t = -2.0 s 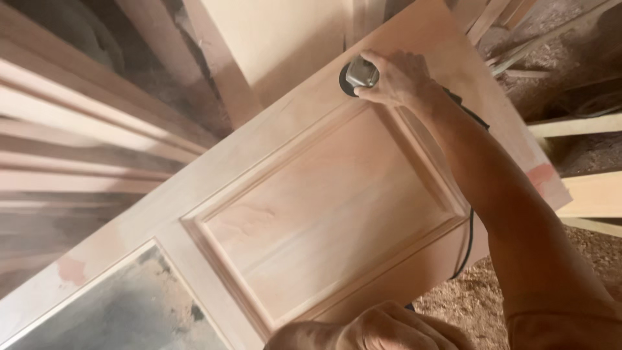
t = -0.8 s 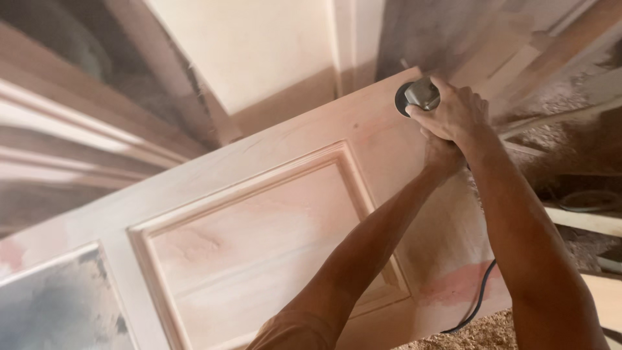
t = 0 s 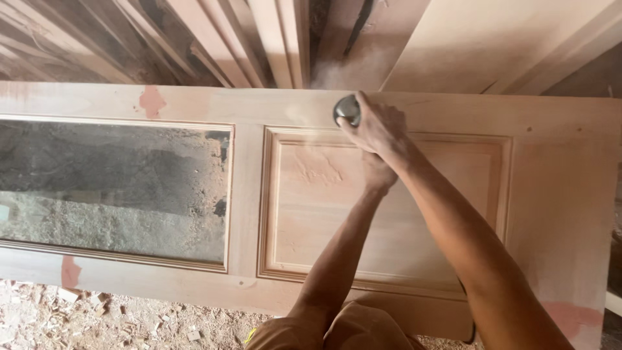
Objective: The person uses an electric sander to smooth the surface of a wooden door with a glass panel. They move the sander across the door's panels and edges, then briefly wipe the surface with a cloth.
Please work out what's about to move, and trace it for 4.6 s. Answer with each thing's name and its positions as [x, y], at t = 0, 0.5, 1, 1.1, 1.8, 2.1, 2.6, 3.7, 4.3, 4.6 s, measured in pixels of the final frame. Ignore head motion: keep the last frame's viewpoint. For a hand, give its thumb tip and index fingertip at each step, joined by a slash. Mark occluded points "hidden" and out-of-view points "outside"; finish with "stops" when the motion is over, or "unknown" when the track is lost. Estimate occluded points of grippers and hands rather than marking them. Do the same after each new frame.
corded electric disc sander: [350, 111] [332, 98] [508, 93] [537, 94] outside [539, 101] [410, 105] [583, 127] [618, 134] [591, 135]
left hand: [404, 146]/[394, 136] [396, 124]/[383, 116] [569, 143]/[541, 125] [594, 149]/[563, 130] outside [572, 159]/[549, 142] [464, 135]/[458, 143] [599, 192]/[585, 184] outside [613, 196]/[589, 179]
right hand: [341, 125]/[359, 98] [326, 111]/[340, 87] [495, 104]/[524, 79] [524, 104]/[555, 80] [616, 107]/outside [531, 112]/[563, 93] [411, 114]/[426, 97] [573, 140]/[604, 124] [601, 147]/outside [573, 151]/[595, 137]

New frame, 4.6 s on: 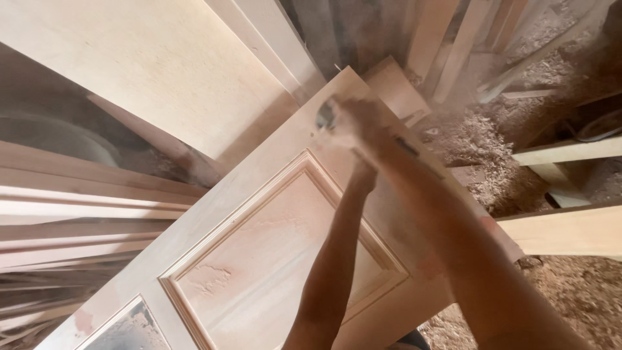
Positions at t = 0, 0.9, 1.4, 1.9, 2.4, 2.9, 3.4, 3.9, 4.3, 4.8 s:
corded electric disc sander: [328, 117] outside outside [454, 257] [458, 279] [397, 231] [437, 282] [369, 210] [332, 163] [336, 159]
left hand: [379, 141]/[372, 133] [390, 348]/[375, 330] outside [537, 224]/[505, 216] [485, 209]/[469, 207] [444, 180]/[426, 181] [470, 291]/[460, 269] [463, 281]/[462, 258] [461, 279]/[460, 259] [459, 283]/[446, 267]
right hand: [323, 138]/[334, 114] outside outside [476, 278]/[450, 245] [487, 293]/[443, 276] [421, 251]/[383, 233] [457, 285]/[417, 281] [387, 216]/[355, 208] [349, 173]/[320, 158] [353, 170]/[323, 152]

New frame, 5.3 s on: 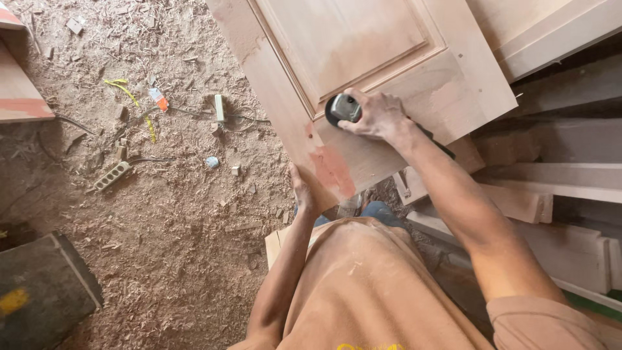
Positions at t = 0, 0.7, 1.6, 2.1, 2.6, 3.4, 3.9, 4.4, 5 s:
corded electric disc sander: [346, 109] [375, 102] [432, 94] [342, 138] [356, 131] [482, 68] [404, 116] [336, 170] [436, 109]
left hand: [289, 168]/[301, 164] [294, 167]/[300, 162] [295, 164]/[300, 160] [287, 171]/[305, 161] [288, 170]/[306, 165] [300, 167]/[300, 169] [290, 166]/[299, 161] [285, 172]/[295, 163] [311, 161]/[304, 161]
right hand: [342, 128]/[347, 96] [371, 120]/[378, 90] [421, 110]/[438, 80] [335, 155]/[343, 121] [350, 148]/[357, 112] [466, 80]/[488, 58] [393, 132]/[405, 100] [336, 186]/[334, 149] [428, 125]/[439, 96]

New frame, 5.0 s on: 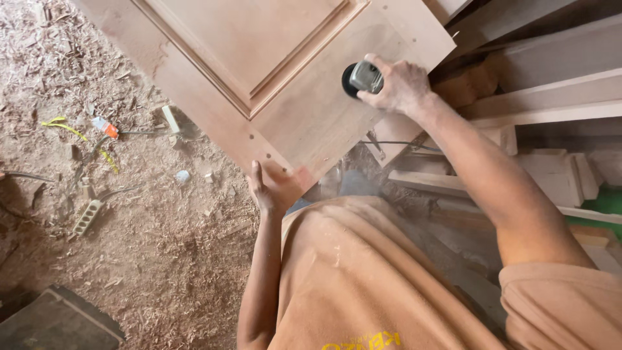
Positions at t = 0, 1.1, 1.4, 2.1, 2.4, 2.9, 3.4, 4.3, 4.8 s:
corded electric disc sander: [366, 78] [310, 139] [283, 177] [379, 89] [423, 59] [382, 105] [301, 178] [408, 95] [445, 61]
left hand: [255, 167]/[254, 164] [228, 185]/[241, 166] [226, 184]/[250, 161] [263, 162]/[246, 164] [268, 157]/[248, 161] [240, 171]/[241, 160] [229, 183]/[249, 161] [289, 159]/[232, 161] [289, 157]/[231, 162]
right hand: [363, 98]/[367, 63] [307, 158]/[306, 120] [286, 194]/[278, 159] [375, 110]/[379, 71] [415, 80]/[423, 41] [377, 126]/[381, 88] [301, 195]/[295, 159] [399, 114]/[408, 75] [432, 79]/[450, 43]

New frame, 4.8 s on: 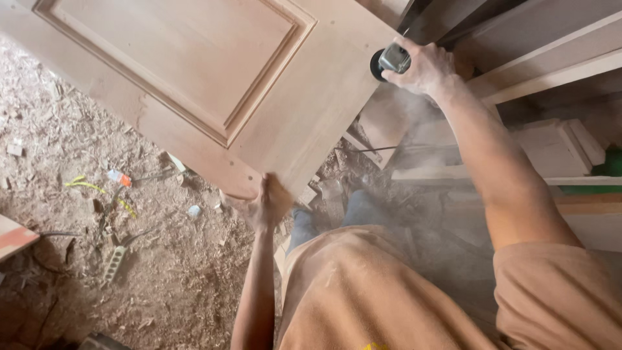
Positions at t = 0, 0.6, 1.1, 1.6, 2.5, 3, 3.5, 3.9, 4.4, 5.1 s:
corded electric disc sander: [395, 60] [299, 192] [337, 117] [352, 77] hidden hidden hidden [137, 148] [63, 75] [245, 192]
left hand: [267, 177]/[217, 191] [220, 197]/[219, 189] [261, 178]/[218, 191] [238, 180]/[220, 184] [160, 129]/[167, 130] [161, 130]/[156, 148] [74, 75]/[109, 85] [10, 23]/[54, 42] outside [27, 27]/[51, 36]
right hand: [385, 79]/[396, 43] [300, 211]/[291, 174] [335, 137]/[330, 99] [349, 95]/[350, 62] [367, 173]/[392, 181] unknown

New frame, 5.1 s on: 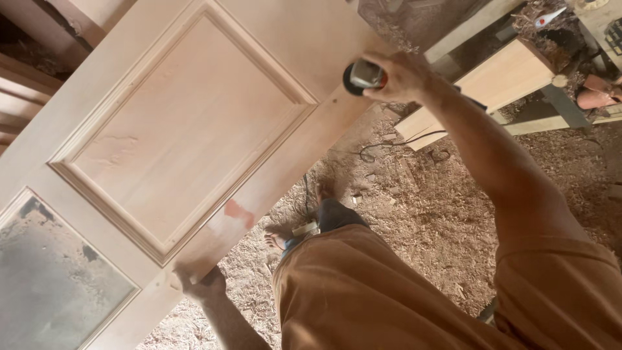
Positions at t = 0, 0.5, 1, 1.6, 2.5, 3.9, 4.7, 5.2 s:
corded electric disc sander: [367, 76] [351, 90] [245, 208] [385, 64] [322, 154] [147, 322] [254, 205] [195, 245]
left hand: [177, 271]/[186, 262] [178, 268]/[182, 251] [171, 275]/[181, 255] [180, 263]/[192, 262] [181, 271]/[167, 269] outside/[111, 347] outside/[114, 342] [115, 345]/[117, 341]
right hand: [369, 99]/[367, 58] [352, 112]/[350, 72] [257, 221]/[239, 194] [386, 88]/[383, 49] [326, 167]/[311, 159] [147, 335]/[143, 311] [256, 225]/[255, 190] [197, 263]/[189, 224]

